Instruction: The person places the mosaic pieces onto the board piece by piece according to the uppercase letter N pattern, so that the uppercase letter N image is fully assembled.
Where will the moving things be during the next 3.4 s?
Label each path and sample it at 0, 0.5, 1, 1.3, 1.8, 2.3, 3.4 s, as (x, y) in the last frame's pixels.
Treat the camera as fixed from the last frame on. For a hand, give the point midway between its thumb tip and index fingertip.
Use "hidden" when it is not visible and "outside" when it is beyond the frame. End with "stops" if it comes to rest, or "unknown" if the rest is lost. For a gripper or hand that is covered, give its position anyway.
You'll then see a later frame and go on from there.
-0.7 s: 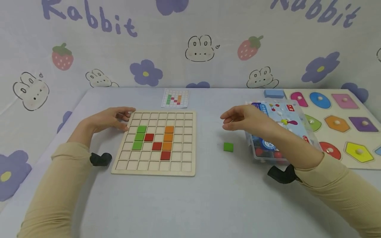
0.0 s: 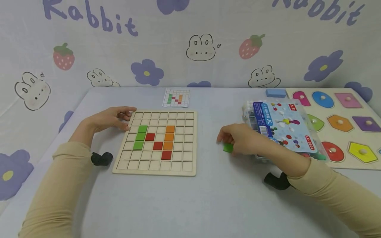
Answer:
green square mosaic tile: (228, 148) (224, 148) (206, 140) (188, 138) (150, 135) (131, 143) (136, 156)
right hand: (225, 146) (222, 147) (206, 137) (187, 135) (156, 132) (140, 138) (144, 150)

